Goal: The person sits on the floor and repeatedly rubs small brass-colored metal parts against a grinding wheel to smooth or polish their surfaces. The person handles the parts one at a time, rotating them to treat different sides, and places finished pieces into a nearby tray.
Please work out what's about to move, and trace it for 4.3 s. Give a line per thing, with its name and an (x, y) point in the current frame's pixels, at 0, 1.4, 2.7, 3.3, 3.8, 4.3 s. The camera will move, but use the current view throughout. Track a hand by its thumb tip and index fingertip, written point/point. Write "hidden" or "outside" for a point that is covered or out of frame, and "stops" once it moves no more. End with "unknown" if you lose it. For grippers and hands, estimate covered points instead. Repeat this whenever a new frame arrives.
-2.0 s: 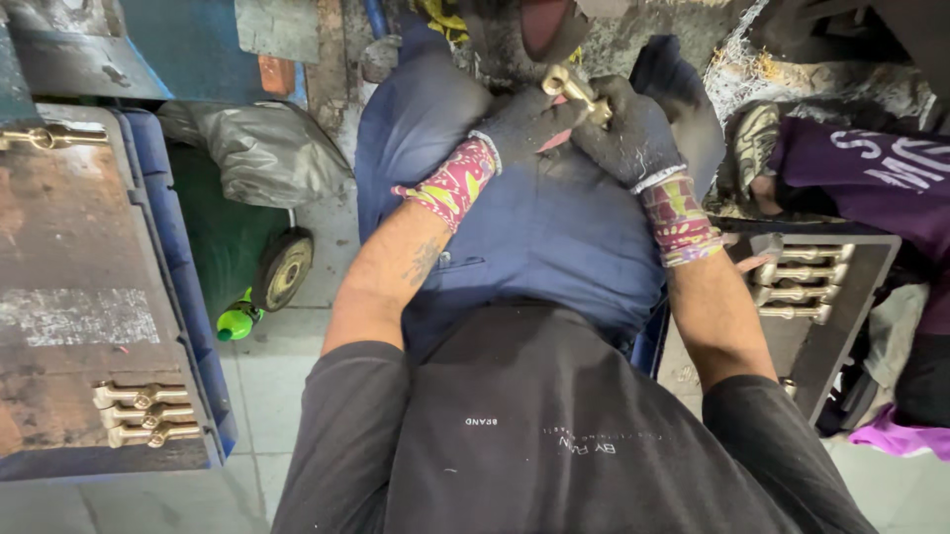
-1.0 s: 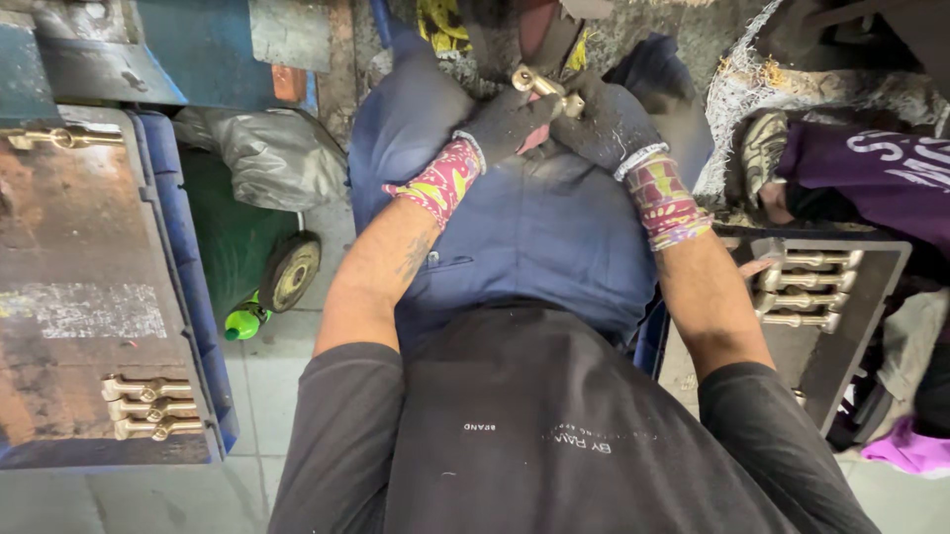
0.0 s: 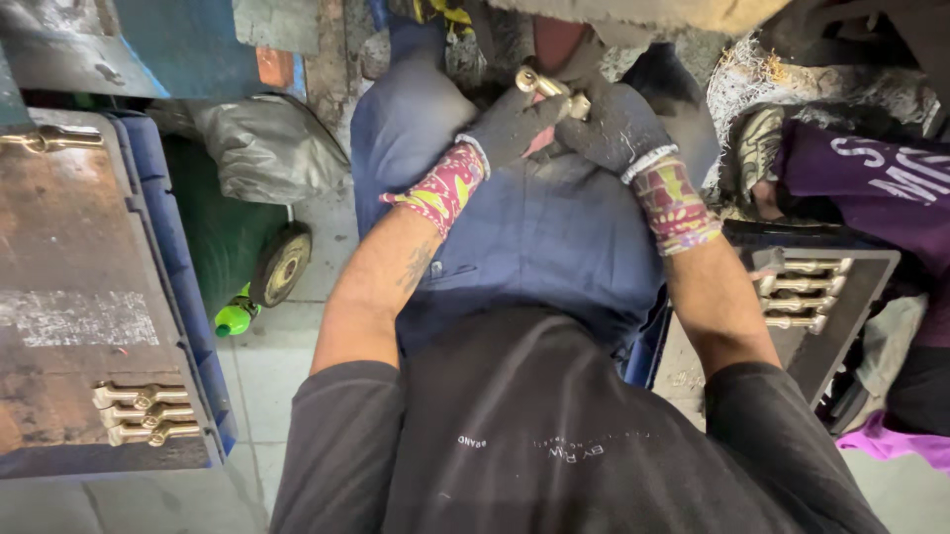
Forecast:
brass lever part with socket end: (564, 98) (605, 136) (639, 285) (558, 143) (556, 139) (563, 143)
left hand: (563, 107)/(559, 115) (608, 188)/(599, 162) (616, 320)/(641, 263) (574, 135)/(550, 130) (572, 134)/(549, 126) (578, 167)/(573, 107)
right hand: (565, 120)/(581, 92) (617, 179)/(639, 135) (621, 275)/(646, 216) (545, 151)/(552, 133) (543, 152)/(548, 126) (547, 164)/(564, 130)

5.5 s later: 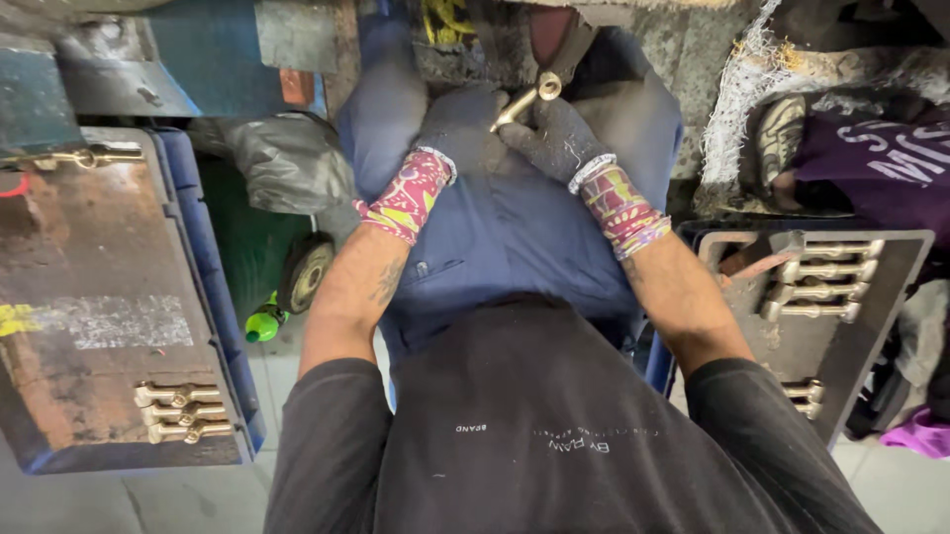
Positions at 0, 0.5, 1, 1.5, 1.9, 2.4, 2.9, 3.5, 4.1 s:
brass lever part with socket end: (508, 114) (530, 101) (507, 101) (527, 102) (514, 102) (524, 129) (578, 223) (530, 105) (503, 129)
left hand: (500, 149)/(492, 122) (515, 105)/(516, 94) (484, 150)/(488, 113) (516, 130)/(512, 107) (498, 135)/(502, 103) (491, 152)/(495, 126) (522, 246)/(544, 210) (516, 138)/(506, 112) (495, 153)/(484, 140)
right hand: (505, 130)/(507, 119) (518, 121)/(520, 96) (494, 121)/(499, 106) (515, 121)/(520, 97) (502, 121)/(510, 115) (517, 146)/(520, 127) (600, 182)/(613, 189) (525, 122)/(527, 109) (507, 144)/(509, 132)

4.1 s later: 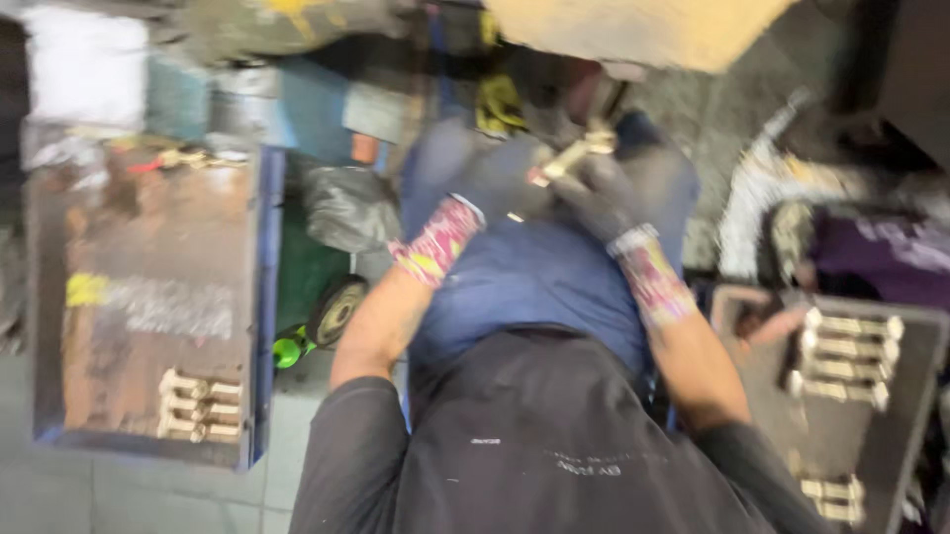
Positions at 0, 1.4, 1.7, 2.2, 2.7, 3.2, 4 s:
brass lever part with socket end: (558, 166) (643, 218) (616, 217) (636, 140) (618, 141) (640, 155) (613, 141)
left hand: (548, 185)/(540, 173) (591, 216)/(609, 195) (557, 210)/(566, 173) (630, 157)/(626, 158) (620, 148)/(602, 164) (639, 169)/(624, 180) (612, 149)/(597, 164)
right hand: (560, 178)/(563, 170) (569, 232)/(570, 216) (596, 254)/(603, 225) (628, 166)/(640, 154) (615, 161)/(626, 146) (628, 172)/(649, 168) (601, 163)/(619, 149)

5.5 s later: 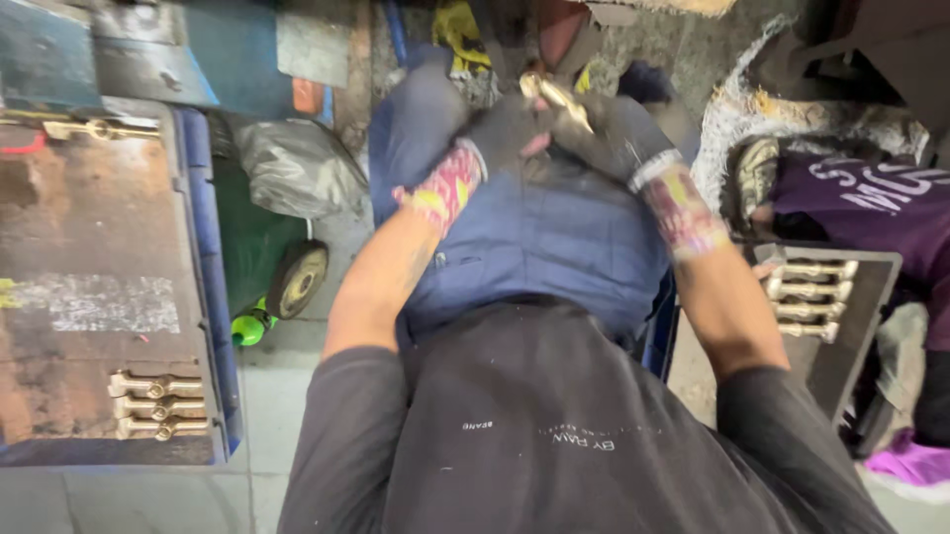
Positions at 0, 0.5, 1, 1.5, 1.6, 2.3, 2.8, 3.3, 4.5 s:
brass lever part with socket end: (566, 104) (653, 245) (676, 278) (619, 210) (580, 149) (548, 141) (545, 118) (571, 176) (551, 114)
left hand: (563, 117)/(550, 133) (662, 270)/(644, 250) (680, 311)/(672, 274) (624, 260)/(624, 226) (588, 195)/(586, 167) (569, 137)/(544, 123) (566, 124)/(543, 100) (559, 198)/(550, 150) (545, 112)/(534, 104)
right hand: (556, 129)/(563, 107) (634, 261)/(686, 208) (652, 285)/(689, 208) (616, 217)/(607, 178) (583, 177)/(574, 146) (538, 153)/(528, 140) (533, 142)/(528, 125) (569, 195)/(598, 156) (534, 137)/(537, 133)

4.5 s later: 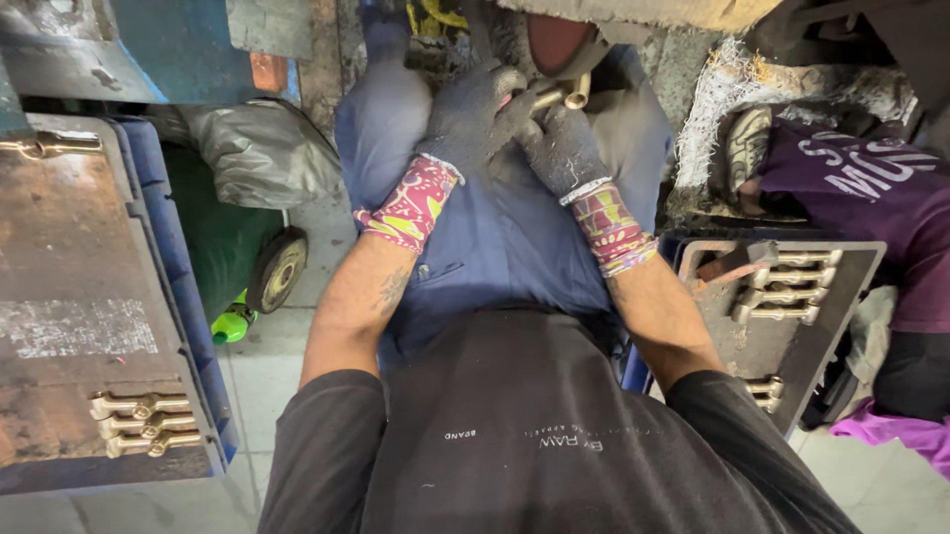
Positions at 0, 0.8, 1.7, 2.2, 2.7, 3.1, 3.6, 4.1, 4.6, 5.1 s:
brass lever part with socket end: (540, 101) (527, 105) (521, 97) (606, 265) (577, 121) (548, 104) (525, 122) (582, 176) (683, 271) (820, 308)
left hand: (533, 103)/(521, 91) (516, 98)/(506, 94) (512, 96)/(499, 88) (616, 332)/(613, 287) (567, 130)/(555, 112) (539, 99)/(526, 92) (525, 114)/(509, 115) (561, 183)/(556, 144) (630, 255)/(643, 202) (703, 298)/(728, 261)
right hand: (521, 126)/(526, 120) (500, 126)/(506, 115) (492, 119)/(497, 110) (558, 245)/(588, 207) (542, 143)/(552, 135) (527, 115)/(530, 103) (511, 138)/(512, 123) (575, 188)/(589, 148) (681, 276)/(688, 225) (764, 307)/(786, 297)

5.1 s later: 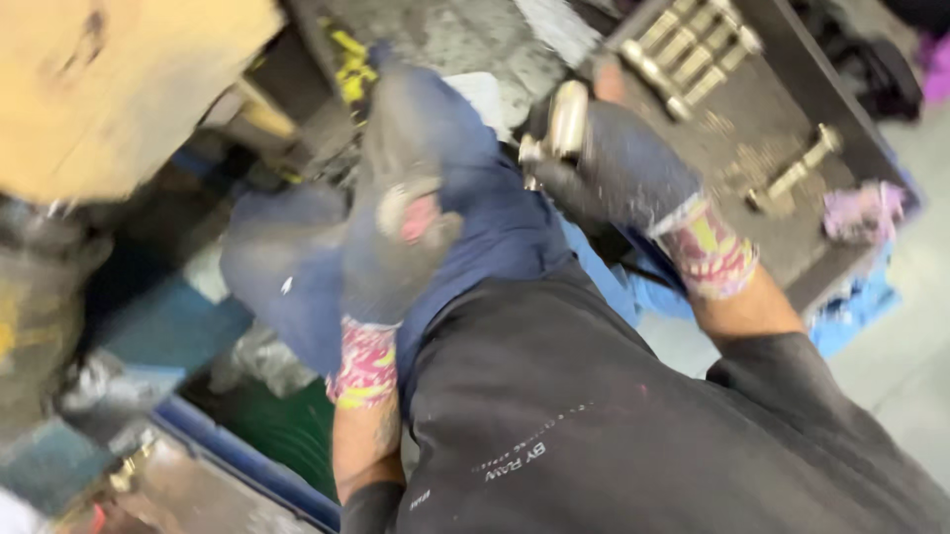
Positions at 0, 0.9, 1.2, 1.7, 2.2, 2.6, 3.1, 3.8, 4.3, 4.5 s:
brass lever part with socket end: (555, 133) (727, 110) (766, 69) stops
brass lever part with socket end: outside outside outside outside outside outside outside (347, 161) (350, 143) (344, 152)
reddish polishing compound bar: (609, 82) (609, 82) (609, 82) (609, 82) (609, 82) (609, 82) (609, 82) (609, 82) (664, 31) (657, 26)
left hand: (456, 219)/(432, 180) (411, 228)/(391, 197) (408, 215)/(388, 185) (329, 246)/(316, 225) outside outside (168, 490)/(144, 498) (398, 162)/(363, 160) (381, 155)/(349, 143) (377, 167)/(353, 163)
right hand: (533, 169)/(542, 143) (731, 89)/(753, 103) (689, 61)/(705, 47) (300, 318)/(232, 236) (243, 319)/(211, 267) (250, 351)/(224, 322) (222, 376)/(180, 359) (478, 123)/(473, 29) (641, 41)/(670, 17) (582, 60)/(591, 32)

